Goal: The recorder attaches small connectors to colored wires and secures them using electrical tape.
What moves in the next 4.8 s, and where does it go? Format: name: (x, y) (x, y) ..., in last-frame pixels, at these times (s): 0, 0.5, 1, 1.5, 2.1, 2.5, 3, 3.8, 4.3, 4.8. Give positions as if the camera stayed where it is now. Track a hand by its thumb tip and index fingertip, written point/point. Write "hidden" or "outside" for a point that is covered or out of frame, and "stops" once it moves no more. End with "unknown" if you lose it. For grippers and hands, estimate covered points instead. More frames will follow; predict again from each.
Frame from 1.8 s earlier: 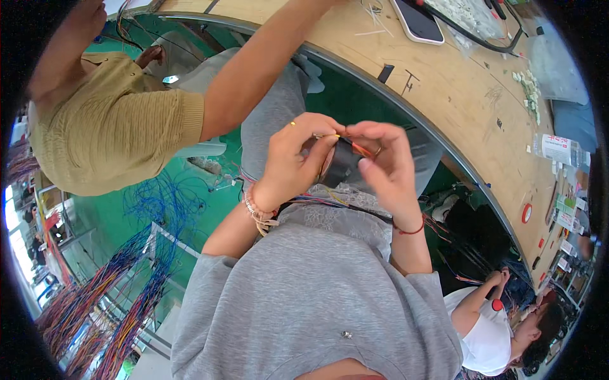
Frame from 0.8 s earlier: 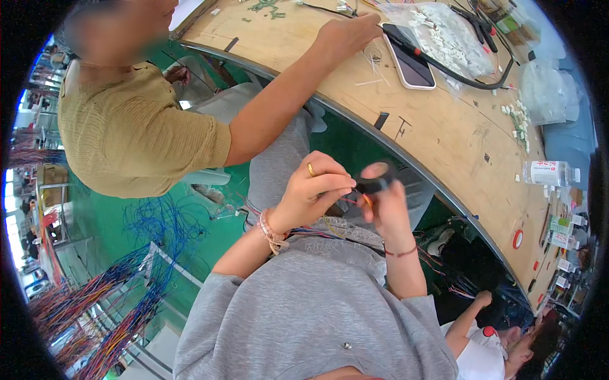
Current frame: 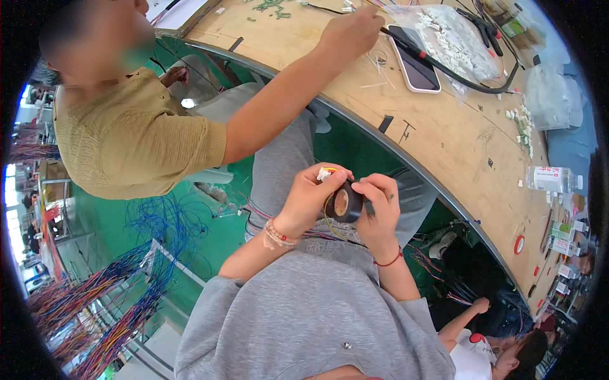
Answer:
black electrical tape roll: (344, 203) (336, 197) (343, 200) (370, 184) (343, 200) (378, 201) (334, 191) (354, 199) (335, 191) (348, 202)
left hand: (342, 174)/(348, 176) (343, 180)/(346, 179) (341, 171)/(348, 176) (347, 187)/(353, 186) (344, 171)/(351, 175) (345, 174)/(352, 179) (334, 154)/(339, 161) (359, 180)/(361, 182) (339, 156)/(334, 171) (347, 167)/(352, 177)
right hand: (362, 197)/(358, 186) (363, 189)/(355, 187) (358, 192)/(348, 181) (374, 182)/(364, 183) (359, 193)/(353, 182) (368, 196)/(374, 184) (352, 204)/(353, 182) (354, 197)/(348, 199) (357, 209)/(356, 184) (358, 193)/(362, 183)

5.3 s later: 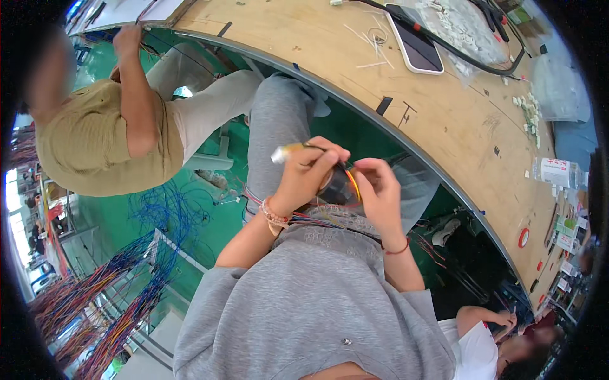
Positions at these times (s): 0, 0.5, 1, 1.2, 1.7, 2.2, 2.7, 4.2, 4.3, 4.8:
black electrical tape roll: (335, 185) (361, 174) (362, 185) (368, 184) (414, 150) (458, 115) (464, 132) stops
multicolored wire harness: (322, 221) (324, 221) (326, 223) (318, 225) (306, 228) (282, 214) (247, 214) (278, 215) (280, 214) (283, 210)
left hand: (338, 162)/(345, 165) (339, 155)/(350, 156) (345, 161)/(344, 162) (354, 167)/(354, 162) (330, 143)/(328, 146) (237, 152)/(237, 142) (178, 185)/(176, 162) (257, 129)/(271, 124) (259, 131)/(271, 128) (254, 129)/(259, 127)
right hand: (359, 173)/(356, 167) (356, 168)/(367, 156) (349, 185)/(361, 149) (357, 184)/(360, 164) (359, 180)/(358, 180) (454, 102)/(462, 88) (271, 214)/(261, 196) (289, 105)/(292, 92) (293, 105)/(296, 96) (281, 111)/(270, 104)

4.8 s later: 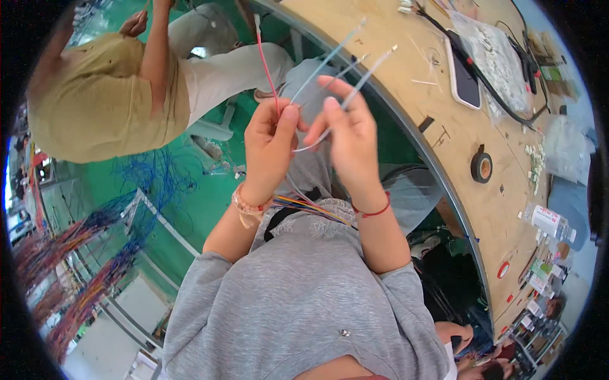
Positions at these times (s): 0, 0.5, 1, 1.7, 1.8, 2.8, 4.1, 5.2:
multicolored wire harness: (306, 202) (338, 199) (384, 195) (341, 202) (338, 205) (327, 215) (335, 214) (335, 215)
small white connector: hidden hidden hidden (369, 123) (365, 126) (349, 142) (358, 144) (362, 163)
left hand: (292, 110)/(296, 109) (257, 140)/(255, 131) (482, 65)/(479, 64) (358, 125)/(369, 111) (356, 127)/(367, 112) (338, 136)/(349, 129) (355, 145)/(365, 122) (353, 170)/(359, 161)
right hand: (331, 100)/(317, 90) (384, 164)/(366, 142) (412, 184)/(411, 173) (391, 156)/(391, 152) (389, 156)/(389, 153) (373, 170)/(376, 169) (371, 158)/(368, 144) (377, 164)/(376, 171)

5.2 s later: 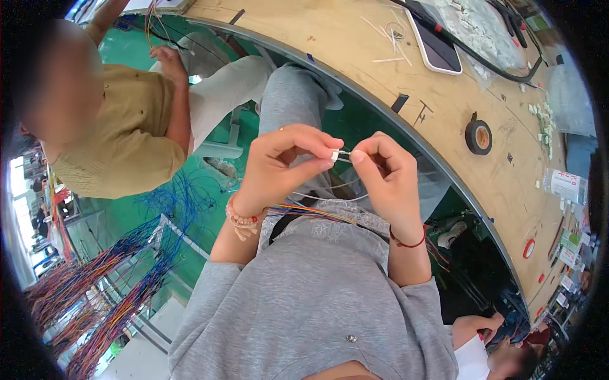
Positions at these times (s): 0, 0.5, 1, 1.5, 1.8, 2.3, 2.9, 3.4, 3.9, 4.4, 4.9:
black electrical tape roll: (479, 137) (479, 137) (479, 137) (428, 148) (376, 161) (376, 180) (379, 167) (370, 148) (338, 175) (342, 164) (357, 189)
multicolored wire harness: (317, 211) (320, 212) (332, 216) (331, 216) (333, 212) (331, 213) (320, 213) stops
small white connector: (335, 155) (340, 163) (333, 166) (350, 139) (342, 143) (334, 158) (334, 177) (347, 147) (327, 127) (317, 139) hidden
left hand: (327, 164)/(330, 154) (334, 173)/(335, 166) (330, 169)/(344, 154) (357, 146)/(367, 130) (366, 156)/(370, 139) (359, 166)/(358, 158) (333, 186)/(351, 148) (346, 156)/(353, 134) (327, 134)/(332, 116) (322, 144)/(324, 126) (330, 147)/(343, 132)
right hand: (355, 154)/(356, 161) (351, 161)/(354, 161) (356, 165)/(361, 158) (415, 168)/(465, 122) (366, 185)/(401, 124) (363, 179)/(362, 168) (368, 170)/(369, 159) (362, 159)/(364, 152) (351, 152)/(338, 148) (346, 144)/(338, 134) (374, 142)/(345, 162)

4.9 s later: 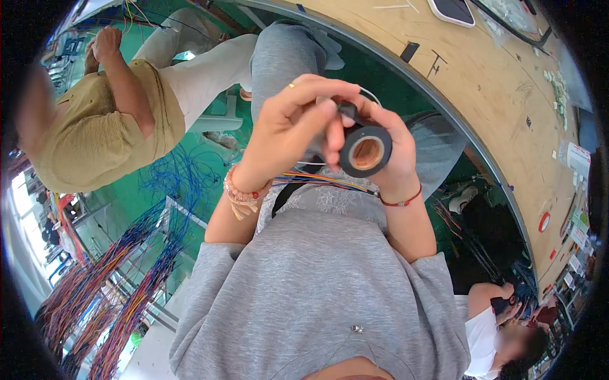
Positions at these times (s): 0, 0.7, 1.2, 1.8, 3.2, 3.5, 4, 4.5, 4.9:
black electrical tape roll: (365, 151) (360, 159) (362, 145) (335, 147) (342, 141) (345, 142) (314, 146) (341, 164) (380, 115)
multicolored wire harness: (322, 180) (324, 179) (330, 181) (319, 178) (324, 183) (318, 183) (313, 184) (312, 188) (324, 187)
left hand: (330, 104)/(344, 86) (345, 124)/(340, 119) (344, 121)/(339, 121) (324, 113)/(336, 86) (334, 113)/(337, 102) (326, 103)/(324, 99) (313, 105)/(314, 100) (326, 121)/(328, 115) (340, 116)/(347, 113)
right hand: (382, 97)/(350, 121) (381, 102)/(346, 119) (344, 143)/(348, 129) (345, 113)/(330, 109) (364, 102)/(351, 99) (362, 109)/(332, 109) (412, 110)/(353, 106) (364, 143)/(360, 126) (378, 111)/(350, 128)

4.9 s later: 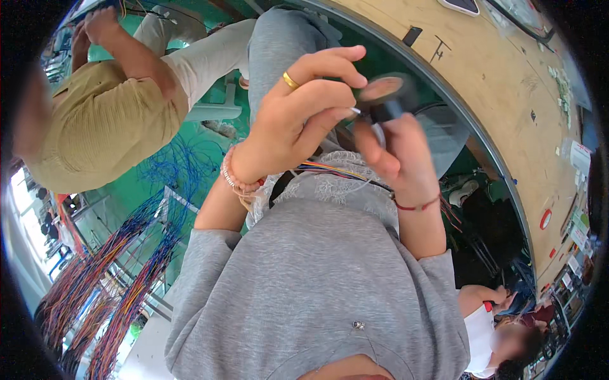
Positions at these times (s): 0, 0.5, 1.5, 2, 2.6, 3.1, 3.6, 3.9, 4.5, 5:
black electrical tape roll: (384, 98) (362, 128) (348, 127) (363, 136) (347, 122) (366, 135) (348, 122) (362, 133) (355, 123) (404, 116)
multicolored wire harness: (326, 169) (337, 165) (337, 168) stops
small white connector: hidden hidden hidden (323, 89) (305, 84) (321, 59) (308, 40) (317, 60) (317, 40) (302, 56)
left hand: (344, 96)/(352, 93) (342, 86)/(350, 84) (351, 85)/(360, 85) (361, 91)/(368, 91) (349, 78)/(350, 71) (357, 79)/(368, 84) (359, 79)/(361, 80) (366, 90)/(370, 90) (367, 87)/(375, 90) (360, 85)/(368, 87)
right hand: (382, 94)/(354, 111) (376, 124)/(378, 97) (380, 116)/(366, 108) (380, 123)/(382, 111) (387, 121)/(383, 96) (387, 121)/(390, 114) (383, 118)/(370, 113) (379, 125)/(377, 105) (362, 123)/(348, 130) (393, 107)/(385, 100)

